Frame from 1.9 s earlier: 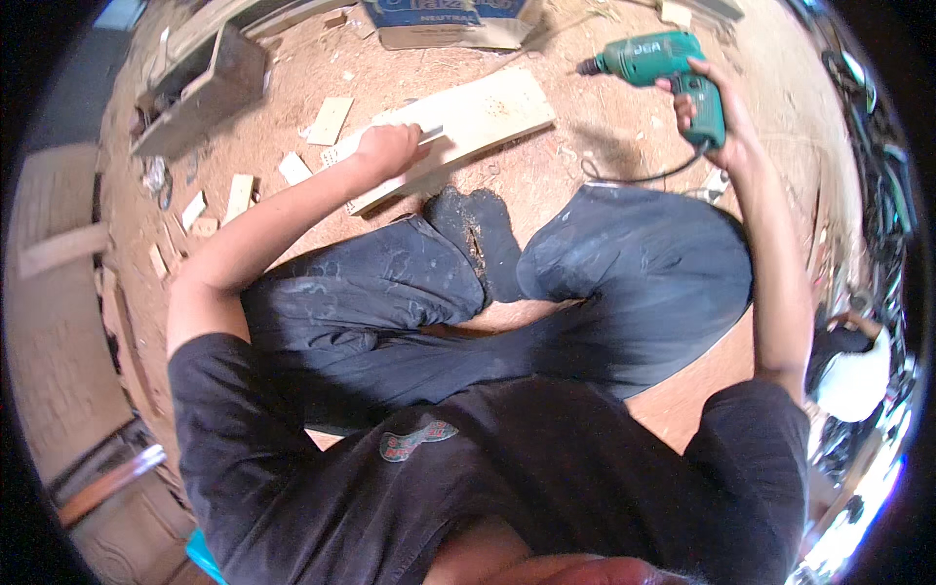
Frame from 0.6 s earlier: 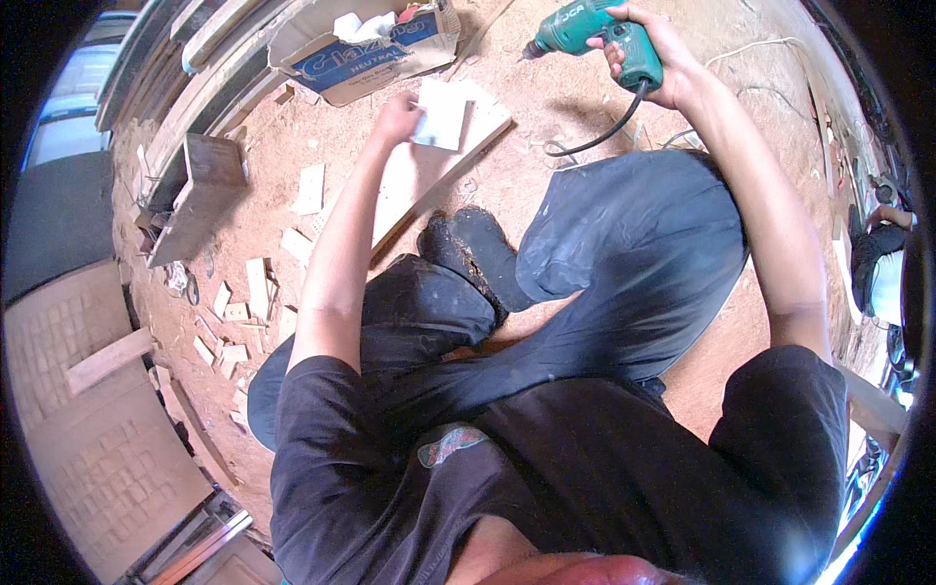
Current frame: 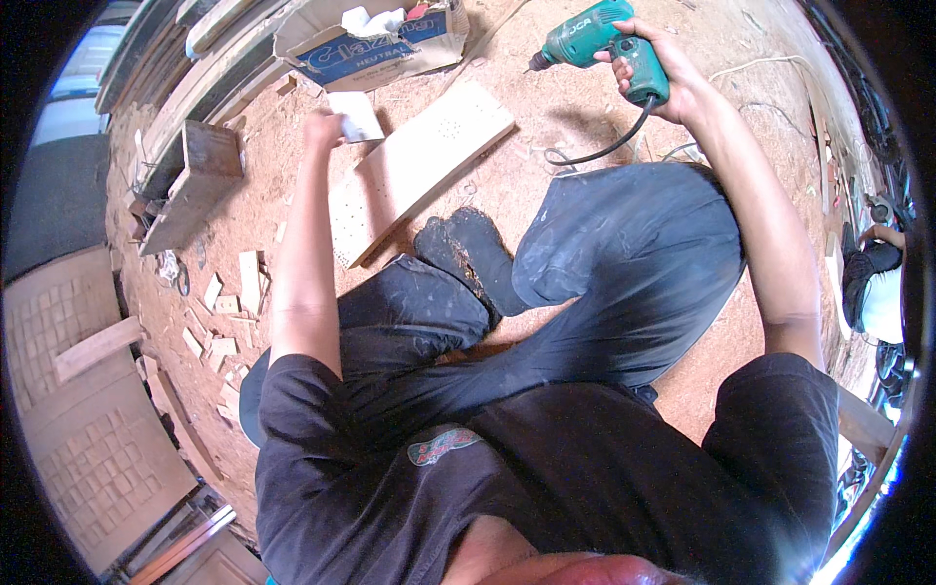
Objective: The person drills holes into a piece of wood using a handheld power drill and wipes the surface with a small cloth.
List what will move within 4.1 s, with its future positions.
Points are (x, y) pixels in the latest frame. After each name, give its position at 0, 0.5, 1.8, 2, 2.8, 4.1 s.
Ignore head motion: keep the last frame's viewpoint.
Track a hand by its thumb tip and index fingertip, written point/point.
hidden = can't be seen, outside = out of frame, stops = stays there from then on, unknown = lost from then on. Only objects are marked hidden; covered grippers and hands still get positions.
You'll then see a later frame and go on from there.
teal corded power drill: (600, 34) (596, 39) (578, 47) (578, 46) (581, 52) (533, 79)
small thin pale wooden piece: (355, 116) (439, 115) (385, 83) (431, 143) (437, 128) (390, 198)
left hand: (345, 114)/(342, 121) (420, 114)/(415, 118) (380, 106)/(374, 103) (409, 144)/(408, 138) (414, 119)/(416, 118) (384, 220)/(381, 196)
right hand: (614, 24)/(598, 55) (613, 29)/(602, 61) (596, 37)/(592, 70) (594, 38)/(588, 73) (595, 41)/(588, 75) (550, 86)/(554, 110)

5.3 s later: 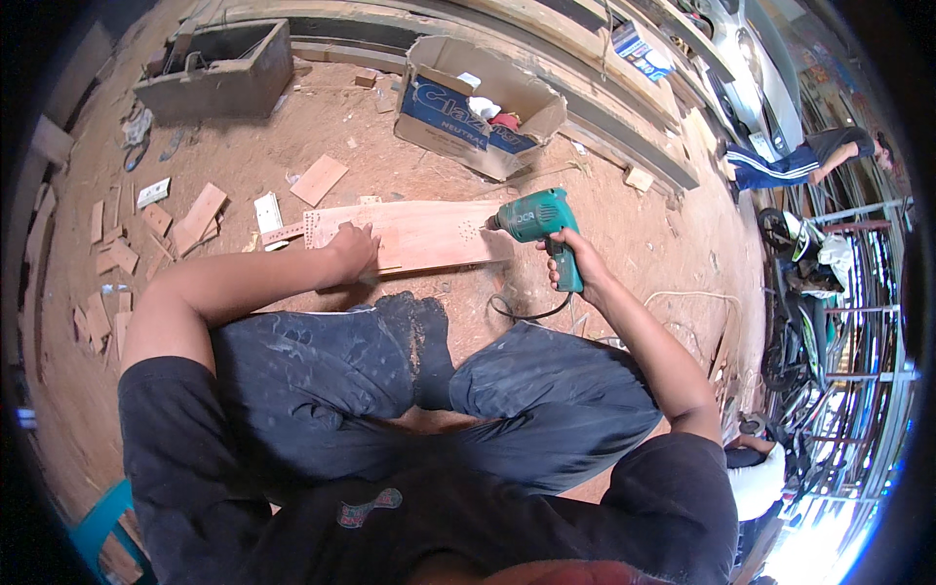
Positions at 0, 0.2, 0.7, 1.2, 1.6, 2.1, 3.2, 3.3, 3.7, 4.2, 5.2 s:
teal corded power drill: (538, 216) (537, 219) (539, 227) (540, 227) (539, 229) (539, 226) (525, 216) (525, 216) (525, 215) (528, 212) (516, 202)
right hand: (555, 235)/(543, 248) (552, 238)/(540, 251) (546, 253)/(539, 260) (545, 251)/(544, 258) (549, 258)/(544, 259) (551, 253)/(546, 256) (539, 241)/(538, 249) (538, 241)/(538, 250) (538, 240)/(539, 249) (538, 236)/(540, 245) (526, 220)/(537, 228)

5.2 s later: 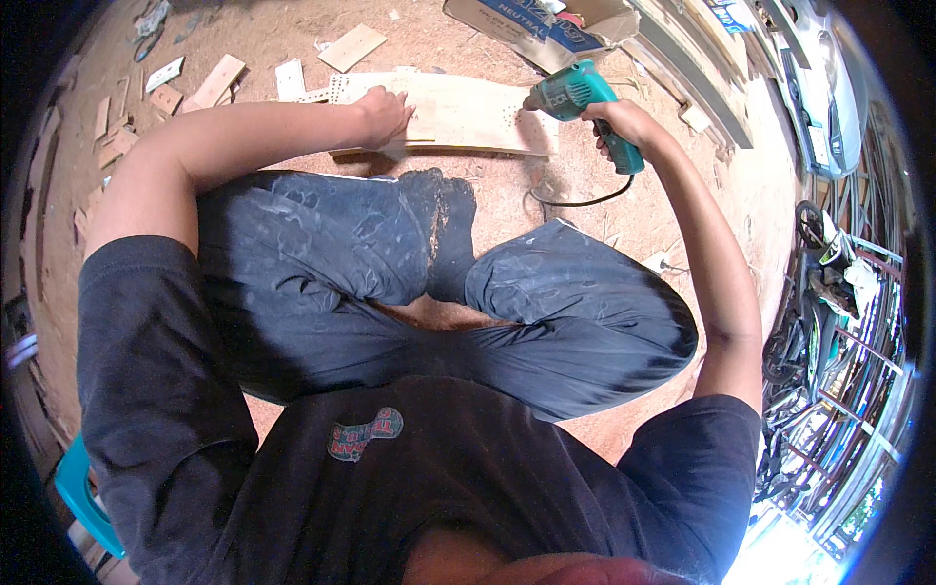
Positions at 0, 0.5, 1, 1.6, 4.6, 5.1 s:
teal corded power drill: (575, 94) (577, 94) (572, 96) (568, 98) (650, 128) (646, 129)
right hand: (584, 114)/(593, 126) (587, 116)/(595, 127) (581, 115)/(590, 127) (577, 118)/(586, 129) (661, 149)/(659, 161) (658, 150)/(657, 162)

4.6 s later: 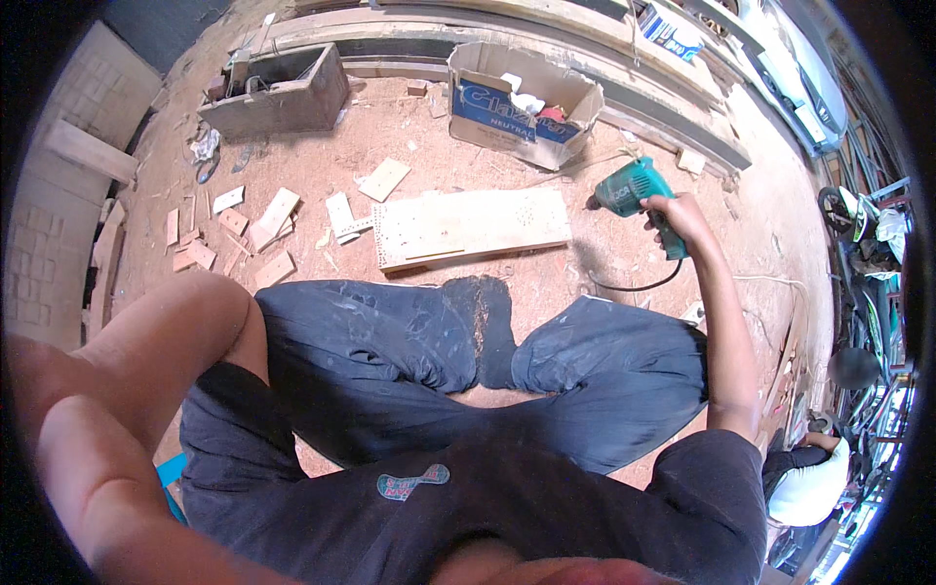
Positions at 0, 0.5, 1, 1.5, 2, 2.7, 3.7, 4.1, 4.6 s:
teal corded power drill: (633, 187) (631, 190) (633, 187) (625, 192) (611, 196) (601, 208) (678, 188) (657, 190) (645, 203)
small thin pale wooden piece: (431, 238) (431, 238) (431, 238) (431, 238) (431, 238) (437, 238) (492, 127) (532, 221) hidden
right hand: (647, 202)/(651, 213) (645, 203)/(649, 215) (644, 202)/(649, 215) (638, 205)/(645, 218) (620, 211)/(628, 224) (613, 222)/(621, 234) (690, 200)/(689, 213) (669, 203)/(670, 216) (655, 216)/(657, 228)

